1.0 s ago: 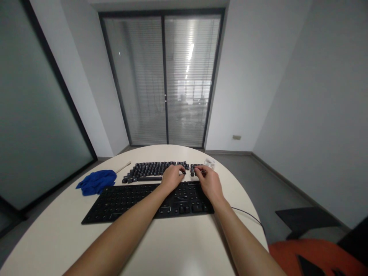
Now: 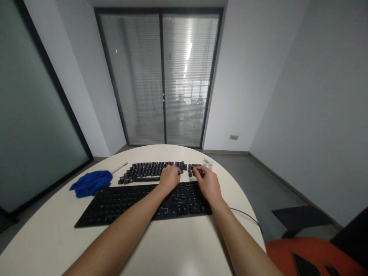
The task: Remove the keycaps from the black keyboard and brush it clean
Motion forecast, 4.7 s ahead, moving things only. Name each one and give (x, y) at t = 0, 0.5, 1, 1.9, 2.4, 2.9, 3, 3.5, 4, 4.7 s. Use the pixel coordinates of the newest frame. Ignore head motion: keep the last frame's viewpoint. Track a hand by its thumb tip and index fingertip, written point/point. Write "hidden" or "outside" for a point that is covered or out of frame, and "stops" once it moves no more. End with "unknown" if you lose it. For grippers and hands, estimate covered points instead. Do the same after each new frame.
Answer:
wire keycap puller: (197, 172) (197, 172) (196, 175) (179, 195) (177, 197) (177, 198) (176, 198) (178, 196) (176, 196) (180, 195)
left hand: (178, 175)/(181, 174) (179, 175)/(181, 172) (178, 198)/(180, 192) (175, 219)/(181, 200) (171, 221)/(178, 203) (171, 221)/(179, 203) (171, 221)/(179, 203) (170, 221)/(179, 203) (171, 221)/(179, 202) (171, 218)/(179, 202)
right hand: (195, 169)/(193, 169) (195, 169)/(193, 169) (199, 164)/(192, 171) (177, 179)/(179, 196) (175, 181)/(178, 197) (176, 180)/(179, 197) (175, 181)/(179, 198) (179, 178)/(180, 196) (171, 187)/(175, 202) (172, 193)/(174, 201)

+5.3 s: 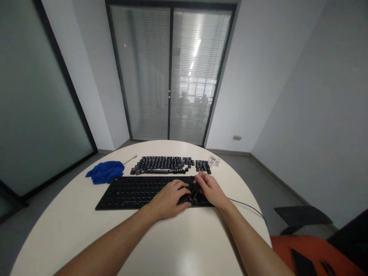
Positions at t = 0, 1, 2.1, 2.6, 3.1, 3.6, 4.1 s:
wire keycap puller: (197, 187) (198, 187) (201, 179) (201, 179) (201, 179) (202, 178) (205, 174)
small black keycap: (192, 199) (190, 197) (185, 188) (183, 189) (183, 187) (184, 180) (192, 167)
left hand: (190, 205)/(193, 195) (190, 197)/(192, 196) (182, 188)/(186, 188) (181, 188)/(186, 187) (182, 188)/(185, 187) (182, 182)/(187, 179) (191, 170)/(194, 168)
right hand: (196, 175)/(195, 183) (197, 173)/(197, 181) (202, 170)/(204, 175) stops

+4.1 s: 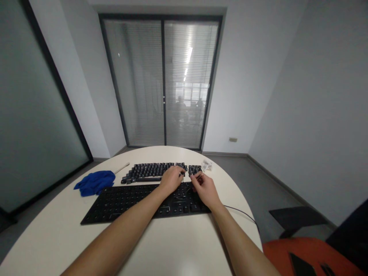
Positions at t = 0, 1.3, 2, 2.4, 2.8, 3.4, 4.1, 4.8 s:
wire keycap puller: (194, 180) (194, 181) (191, 194) (188, 195) (189, 195) (184, 196) (189, 194) (191, 192)
left hand: (182, 176)/(185, 173) (181, 174)/(183, 174) (180, 216)/(185, 201) (180, 215)/(185, 201) (180, 216)/(185, 201) (181, 216)/(186, 201) (185, 211)/(185, 205) (185, 209)/(188, 204)
right hand: (191, 176)/(193, 182) (192, 174)/(193, 181) (190, 179)/(190, 189) (185, 183)/(189, 193) (188, 180)/(189, 191) (179, 189)/(184, 198) (187, 179)/(186, 189) (189, 176)/(189, 186)

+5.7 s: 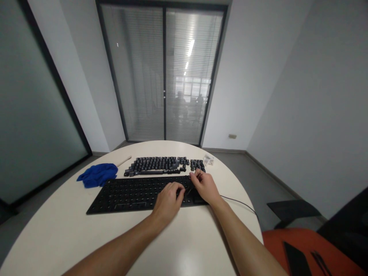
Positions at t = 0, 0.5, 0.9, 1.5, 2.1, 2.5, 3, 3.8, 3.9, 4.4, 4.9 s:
wire keycap puller: (193, 184) (197, 179) (199, 177) (201, 176) (205, 173) (203, 173) (202, 174) (200, 178) (200, 179) (199, 184) (198, 185)
small black keycap: (184, 192) (182, 189) (182, 188) (182, 186) (189, 167) (189, 168) (188, 168) stops
left hand: (182, 189)/(184, 191) (182, 189)/(183, 188) (180, 193)/(184, 188) (180, 188)/(186, 184) (189, 169)/(192, 167) (189, 170)/(191, 168) (188, 170)/(189, 167) (184, 209)/(184, 184) (181, 208)/(181, 184) (181, 208)/(180, 184) unknown
right hand: (190, 173)/(195, 182) (197, 169)/(200, 178) (202, 165)/(201, 174) (203, 164)/(202, 172) (203, 164)/(201, 173) (203, 164)/(202, 173) (203, 164)/(201, 173) (201, 165)/(198, 173) (201, 165)/(198, 174) (197, 169)/(199, 180) (196, 171)/(199, 182)

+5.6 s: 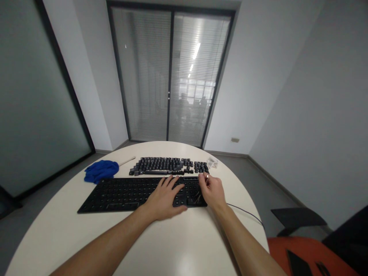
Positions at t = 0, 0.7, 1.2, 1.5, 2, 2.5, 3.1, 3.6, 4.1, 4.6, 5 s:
wire keycap puller: (202, 188) (204, 188) (205, 188) (202, 190) (197, 191) (194, 190) (195, 190) (197, 188) (195, 189) (195, 189) (198, 188)
right hand: (199, 175)/(203, 187) (195, 186)/(199, 198) (194, 189)/(197, 196) (190, 193)/(195, 197) (186, 192)/(191, 199) (184, 190)/(190, 198) (189, 185)/(192, 197) (192, 179)/(194, 191) (186, 187)/(192, 196) (186, 191)/(192, 196) (193, 184)/(196, 197)

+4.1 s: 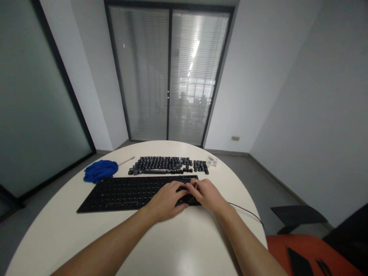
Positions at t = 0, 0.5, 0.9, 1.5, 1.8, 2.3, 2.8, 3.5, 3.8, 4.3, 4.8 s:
wire keycap puller: (194, 188) (194, 187) (197, 187) (193, 188) (194, 188) (203, 182) (199, 183) (202, 180) (208, 174) (196, 185) (203, 179)
wide black keycap: (191, 200) (191, 200) (191, 200) (191, 200) (191, 200) (196, 194) (190, 191) (184, 191) (183, 189) (183, 183) (189, 174)
left hand: (186, 206)/(192, 194) (186, 207)/(191, 194) (187, 206)/(192, 194) (186, 207)/(191, 194) (186, 207)/(192, 194) (187, 205)/(191, 195) (187, 205)/(190, 192) (184, 197)/(188, 191) (183, 192)/(189, 187) (179, 186)/(182, 181) (180, 190)/(183, 179)
right hand: (185, 185)/(191, 195) (185, 190)/(191, 195) (192, 183)/(195, 196) (187, 187)/(190, 195) (189, 183)/(192, 194) (200, 173)/(201, 185) (199, 172)/(196, 182) (204, 168)/(198, 178) (208, 167)/(204, 178) (184, 188)/(185, 184) (193, 178)/(194, 175)

